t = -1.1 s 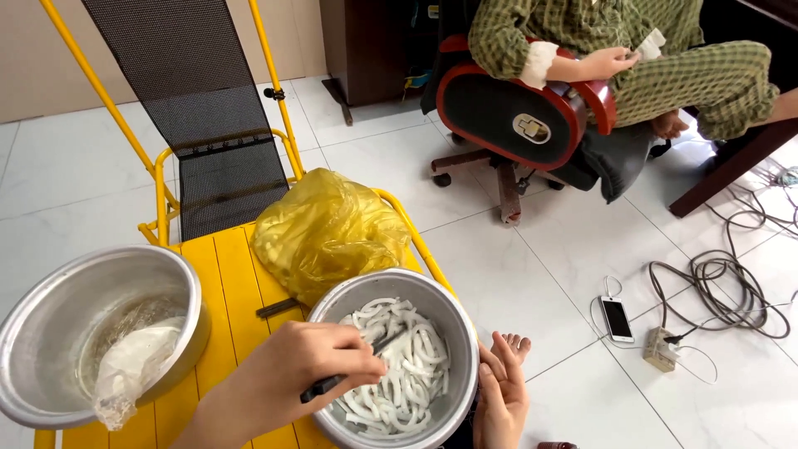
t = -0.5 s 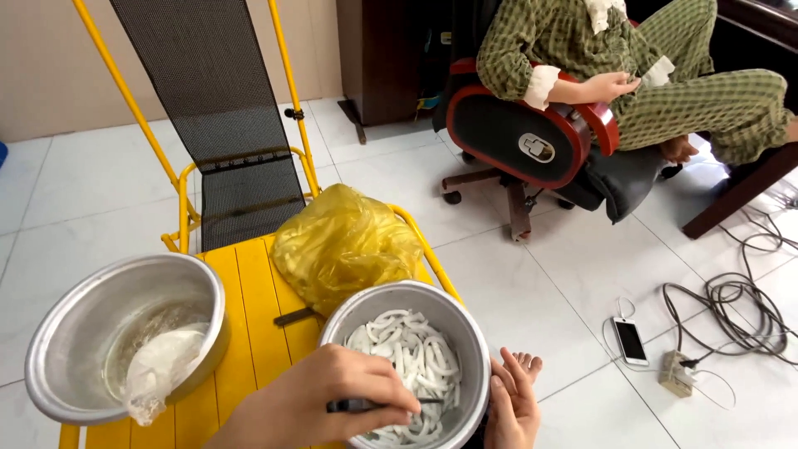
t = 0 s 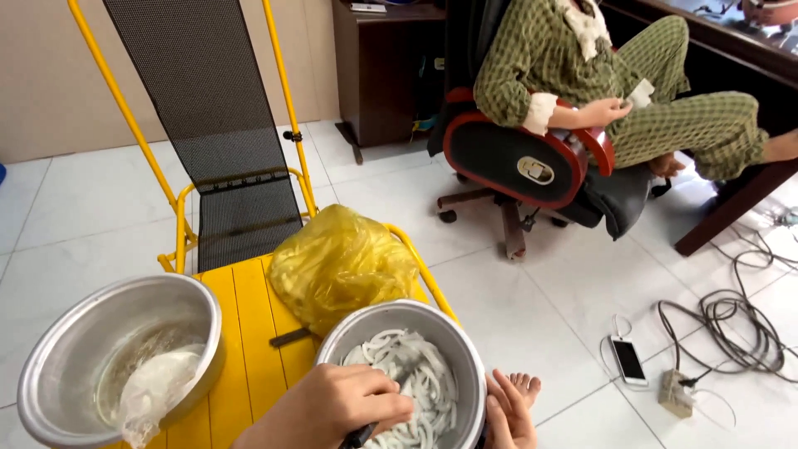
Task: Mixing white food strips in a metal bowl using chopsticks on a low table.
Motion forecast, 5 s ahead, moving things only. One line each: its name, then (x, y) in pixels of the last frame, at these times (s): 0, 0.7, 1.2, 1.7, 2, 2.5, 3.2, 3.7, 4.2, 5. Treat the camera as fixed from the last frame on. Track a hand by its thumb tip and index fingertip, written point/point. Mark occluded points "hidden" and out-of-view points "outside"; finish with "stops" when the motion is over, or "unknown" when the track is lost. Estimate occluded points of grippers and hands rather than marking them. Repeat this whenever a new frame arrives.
black chopsticks: (373, 422) (356, 405) (389, 441) (358, 374) (357, 365) (342, 379) (353, 342) (331, 416) (350, 353) (369, 385)
white food strips: (404, 388) (407, 382) (401, 381) (399, 389) (394, 389) (393, 385) (393, 389) (394, 373) (394, 373) (420, 379)
left hand: (398, 425)/(402, 424) (383, 419)/(390, 421) outside (385, 376)/(386, 375) (381, 367)/(382, 367) (372, 385)/(377, 385) (369, 353)/(375, 349) (349, 437)/(355, 442) (361, 366)/(376, 367) (390, 394)/(408, 386)
right hand: (489, 402)/(494, 377) (491, 402)/(494, 380) (493, 405)/(497, 383) (494, 408)/(497, 385) (494, 408)/(496, 386) (495, 408)/(496, 386) (495, 406)/(497, 386) (497, 406)/(498, 387) (498, 406)/(498, 387) (495, 334)/(493, 321)

